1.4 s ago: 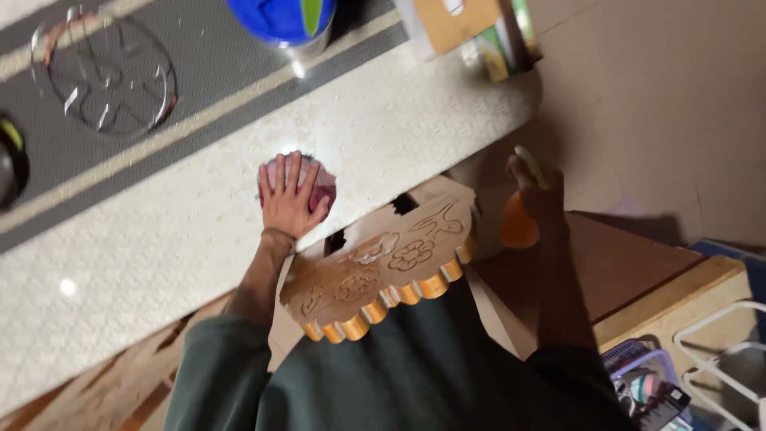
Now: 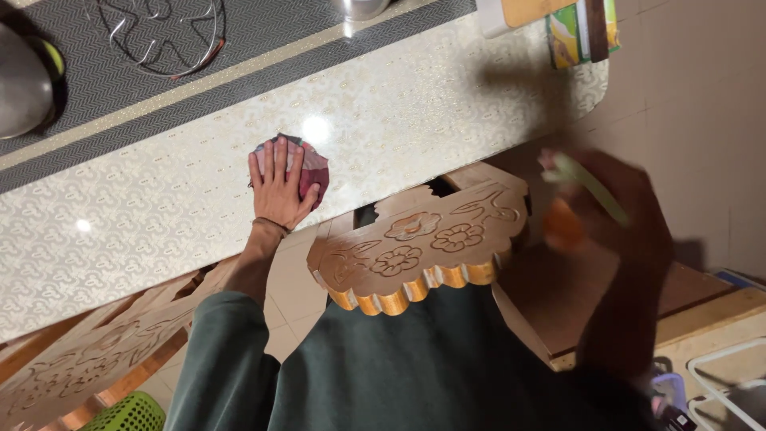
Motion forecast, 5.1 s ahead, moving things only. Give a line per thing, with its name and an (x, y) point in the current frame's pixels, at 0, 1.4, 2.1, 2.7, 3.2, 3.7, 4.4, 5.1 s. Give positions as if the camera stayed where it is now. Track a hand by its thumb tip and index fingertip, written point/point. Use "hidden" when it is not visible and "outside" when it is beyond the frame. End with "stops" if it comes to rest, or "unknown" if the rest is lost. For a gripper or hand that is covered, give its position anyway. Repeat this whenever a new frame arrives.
maroon and pink cleaning cloth: (291, 171) (356, 144) (373, 66) (353, 136) (300, 185) (299, 170) (371, 110) (316, 173)
orange spray bottle with green trigger: (570, 213) (534, 262) stops
left hand: (317, 185)/(298, 147) (390, 167)/(376, 123) (410, 89)/(390, 40) (377, 155)/(366, 110) (324, 202)/(315, 163) (329, 188)/(314, 146) (401, 130)/(388, 83) (344, 183)/(326, 146)
right hand: (559, 194)/(549, 166) (557, 261)/(515, 241) (575, 268)/(516, 239) (563, 266)/(518, 233) (568, 268)/(520, 231) (569, 266)/(518, 236) (579, 273)/(518, 239) (562, 264)/(521, 230)

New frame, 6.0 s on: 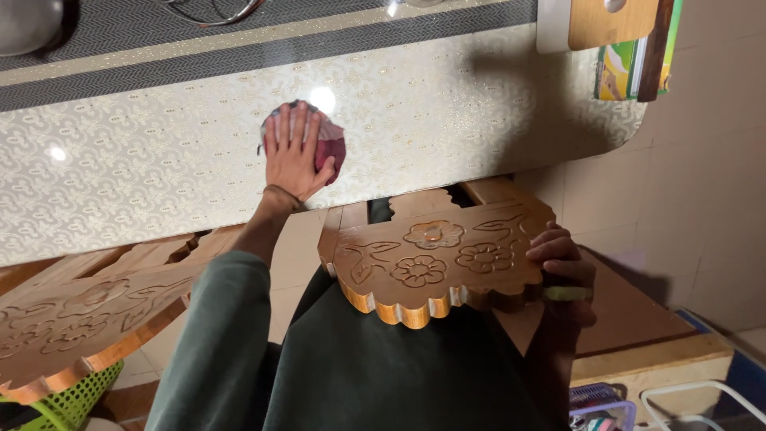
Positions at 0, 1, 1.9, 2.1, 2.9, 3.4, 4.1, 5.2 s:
maroon and pink cleaning cloth: (304, 140) (449, 135) (316, 175) (287, 175) (338, 141) (432, 122) (312, 128) (380, 64)
left hand: (332, 155)/(313, 111) (463, 174)/(478, 121) (325, 207)/(341, 169) (293, 209)/(312, 171) (356, 175)/(361, 127) (447, 159)/(462, 109) (342, 150)/(328, 103) (404, 92)/(398, 31)

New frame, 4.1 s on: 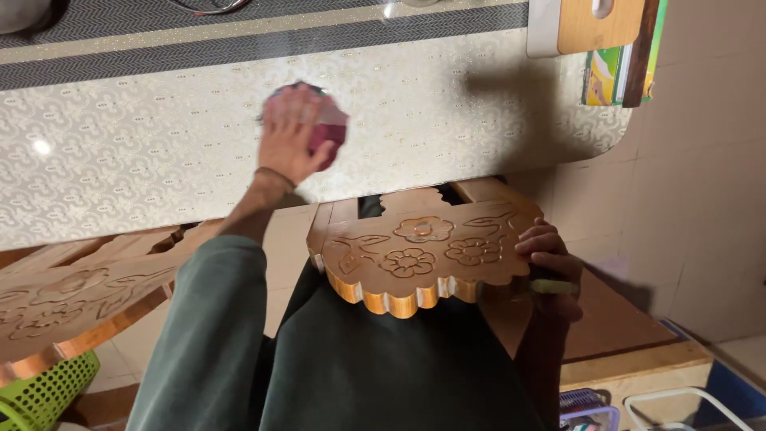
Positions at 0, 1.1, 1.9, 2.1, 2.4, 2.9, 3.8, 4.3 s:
maroon and pink cleaning cloth: (304, 122) (374, 62) (363, 105) (344, 107) (343, 102) (341, 102) (335, 104) (325, 51)
orange spray bottle with green trigger: (545, 285) (540, 290) (590, 272) (610, 215) (490, 105) (420, 74) (369, 40) (474, 137)
left hand: (334, 146)/(320, 98) (397, 91)/(392, 31) (386, 130)/(376, 82) (372, 128)/(352, 81) (371, 123)/(346, 75) (370, 123)/(344, 73) (369, 123)/(341, 74) (362, 66)/(321, 16)
right hand: (577, 299)/(537, 254) (566, 302)/(532, 261) (697, 307)/(625, 260) (644, 215)/(600, 173) (445, 62)/(449, 57) (369, 8)/(383, 20) outside (464, 165)/(471, 117)

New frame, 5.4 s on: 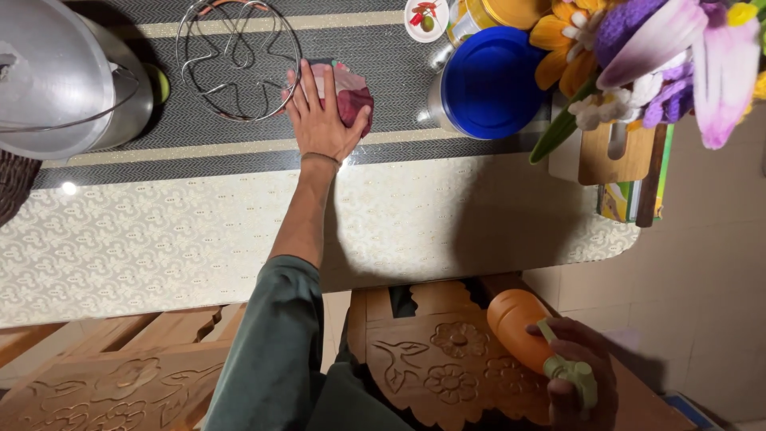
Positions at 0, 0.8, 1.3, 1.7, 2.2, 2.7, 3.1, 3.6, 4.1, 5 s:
maroon and pink cleaning cloth: (332, 101) (347, 30) (371, 34) (382, 61) (396, 84) (400, 80) (387, 106) (341, 170) (349, 141) outside
left hand: (368, 110)/(327, 66) (382, 31)/outside (395, 27)/(383, 1) (405, 70)/(392, 29) (422, 97)/(429, 58) (427, 94)/(439, 55) (410, 122)/(422, 83) (363, 183)/(362, 145) (376, 150)/(363, 111) (393, 1)/outside

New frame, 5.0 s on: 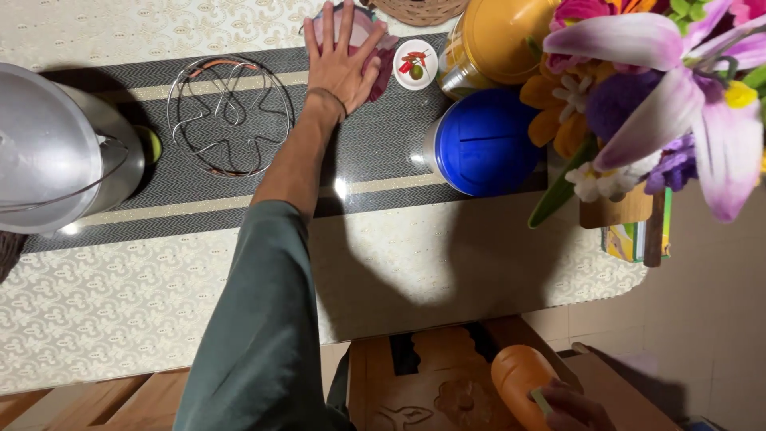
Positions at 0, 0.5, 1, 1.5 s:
maroon and pink cleaning cloth: (351, 50) (352, 44) (317, 36) (323, 100)
orange spray bottle with green trigger: hidden hidden (531, 385) (541, 408)
left hand: (375, 58)/(380, 21) (382, 49)/(383, 15) (344, 29)/outside (349, 93)/(303, 65)

